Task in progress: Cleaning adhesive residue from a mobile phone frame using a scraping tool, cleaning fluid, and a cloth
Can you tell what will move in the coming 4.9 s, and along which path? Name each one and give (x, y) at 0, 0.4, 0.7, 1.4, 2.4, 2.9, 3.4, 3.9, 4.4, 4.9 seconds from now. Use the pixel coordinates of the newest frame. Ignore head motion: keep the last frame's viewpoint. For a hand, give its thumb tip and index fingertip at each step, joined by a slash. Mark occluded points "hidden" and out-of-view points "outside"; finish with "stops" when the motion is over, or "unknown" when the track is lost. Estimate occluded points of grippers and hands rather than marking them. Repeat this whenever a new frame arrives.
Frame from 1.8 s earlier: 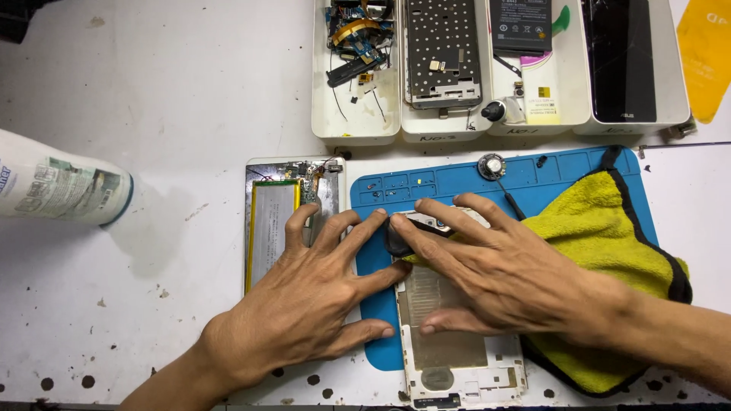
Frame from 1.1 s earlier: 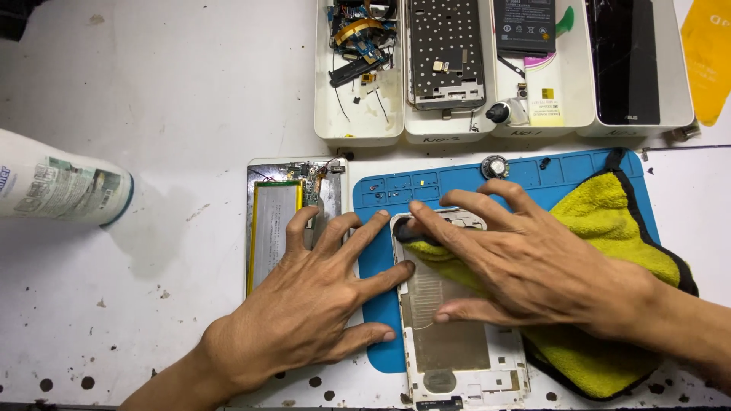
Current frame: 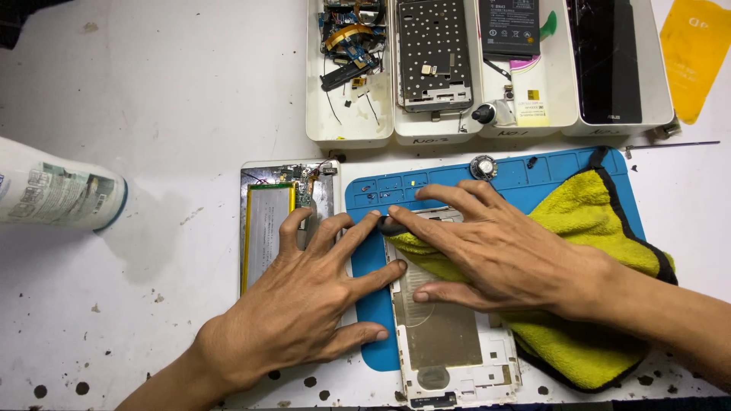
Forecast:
yellow-green microfiber cloth with dark trim: (577, 240) (582, 249) (580, 244) (596, 251) (611, 263) (584, 293) (536, 297) (581, 349) (571, 344) (574, 351)
left hand: (387, 333)/(401, 268) (386, 332)/(399, 272) (387, 333)/(399, 271) (396, 332)/(403, 270) (401, 329)/(404, 275) (407, 328)/(410, 271) (407, 330)/(415, 264) (403, 328)/(411, 270) stops
right hand: (419, 302)/(391, 208) (418, 300)/(393, 224) (419, 295)/(394, 221) (430, 271)/(401, 230) (439, 266)/(408, 229) (595, 230)/(594, 174) (575, 388)/(565, 297) (429, 245)/(418, 231) (428, 243)/(402, 217) (431, 254)/(415, 231)

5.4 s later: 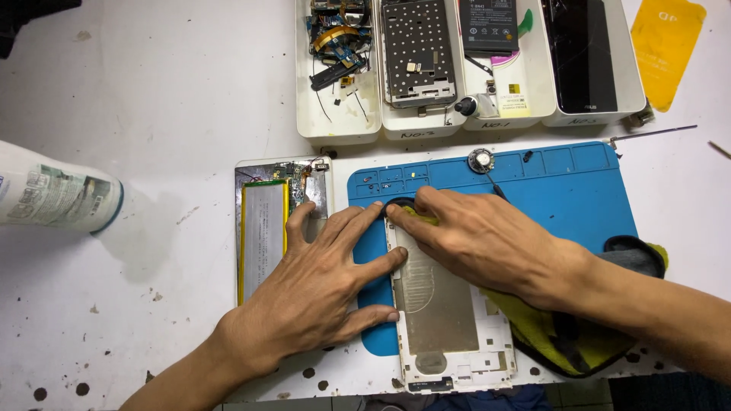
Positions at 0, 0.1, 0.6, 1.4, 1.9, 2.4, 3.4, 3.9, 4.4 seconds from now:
yellow-green microfiber cloth with dark trim: (557, 322) (558, 325) (558, 328) (560, 330) (542, 298) (552, 313) (554, 322) stops
right hand: (424, 232)/(392, 206) (437, 234)/(401, 208) (444, 237)/(423, 218) (449, 239)/(413, 209) (455, 198)/(445, 178) (408, 219)/(393, 181) (419, 223)/(403, 216) (421, 223)/(396, 211) (413, 242)/(394, 202)

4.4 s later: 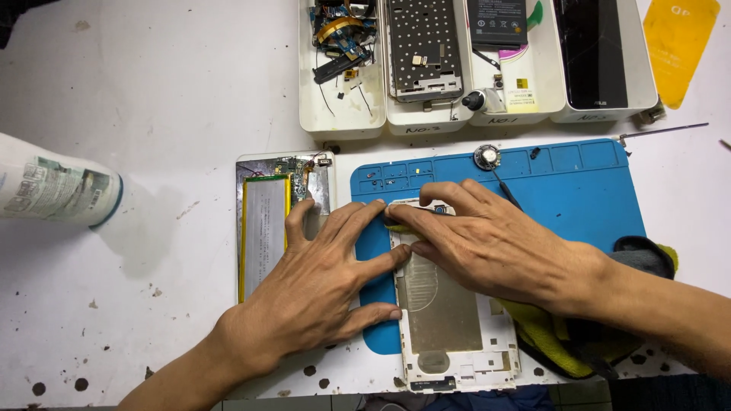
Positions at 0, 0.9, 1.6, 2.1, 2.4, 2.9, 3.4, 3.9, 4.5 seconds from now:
right hand: (415, 240)/(396, 200) (423, 213)/(400, 203) (403, 216)/(393, 190) (397, 218)/(385, 194) (402, 213)/(389, 177) (400, 222)/(384, 191) (427, 224)/(388, 192) (429, 215)/(390, 188) (432, 216)/(389, 194)

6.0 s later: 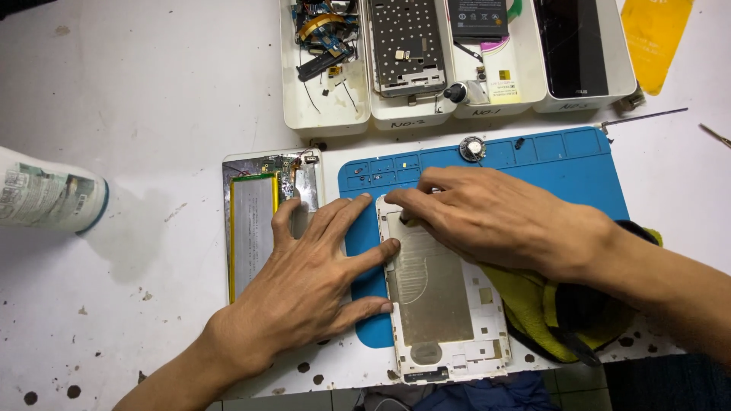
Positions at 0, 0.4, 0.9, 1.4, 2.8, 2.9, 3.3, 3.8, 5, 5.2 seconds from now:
yellow-green microfiber cloth with dark trim: (551, 303) (553, 308) (550, 307) (553, 309) (558, 272) (548, 274) (553, 307) (550, 315) (544, 300) (547, 303)
right hand: (434, 217)/(392, 193) (423, 216)/(389, 193) (424, 202)/(396, 189) (405, 207)/(413, 208) (477, 156)/(471, 150) (449, 184)/(447, 169) (428, 246)/(403, 209) (424, 219)/(397, 213) (400, 218)/(389, 209) (401, 223)/(391, 214)

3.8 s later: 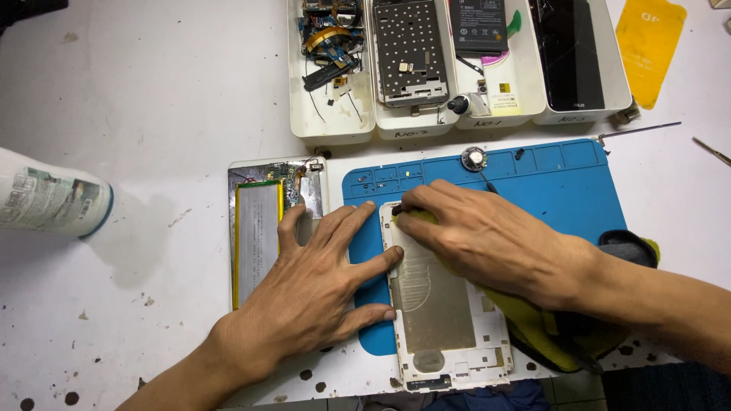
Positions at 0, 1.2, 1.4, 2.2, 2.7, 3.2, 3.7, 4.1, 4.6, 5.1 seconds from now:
yellow-green microfiber cloth with dark trim: (551, 322) (545, 306) (547, 309) (548, 312) (546, 308) (544, 307) (544, 300) (547, 308) (548, 305) (545, 301)
right hand: (427, 226)/(400, 220) (403, 225)/(392, 216) (403, 230)/(394, 221) (400, 225)/(392, 227) (399, 224)/(391, 226) (400, 226)/(389, 223) (419, 222)/(407, 216) (406, 226)/(399, 220) stops

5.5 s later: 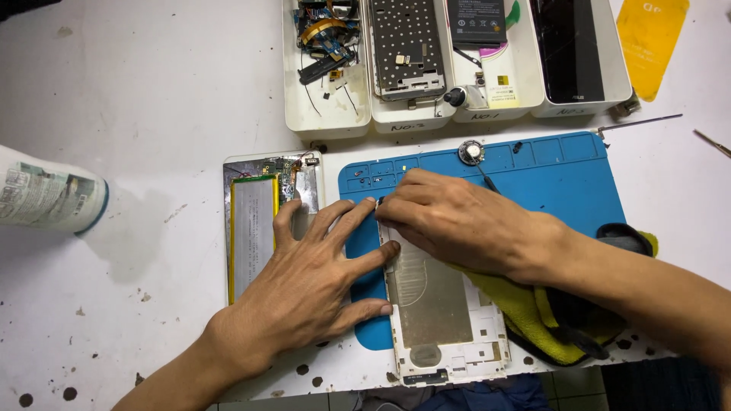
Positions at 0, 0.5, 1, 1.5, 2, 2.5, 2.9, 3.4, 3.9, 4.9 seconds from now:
left hand: (389, 308)/(393, 251) (388, 307)/(392, 250) (389, 308)/(393, 251) (390, 309)/(394, 251) (389, 307)/(393, 252) (390, 308)/(394, 251) (390, 308)/(393, 251) (389, 307)/(394, 250) (389, 309)/(392, 250) (390, 306)/(375, 220)
right hand: (392, 222)/(385, 217) (397, 218)/(377, 210) (409, 220)/(404, 213) (422, 221)/(417, 217) (429, 218)/(418, 212) (411, 220)/(398, 208) (410, 221)/(397, 213) (404, 218)/(392, 209) (399, 225)/(390, 219) (396, 225)/(371, 199)

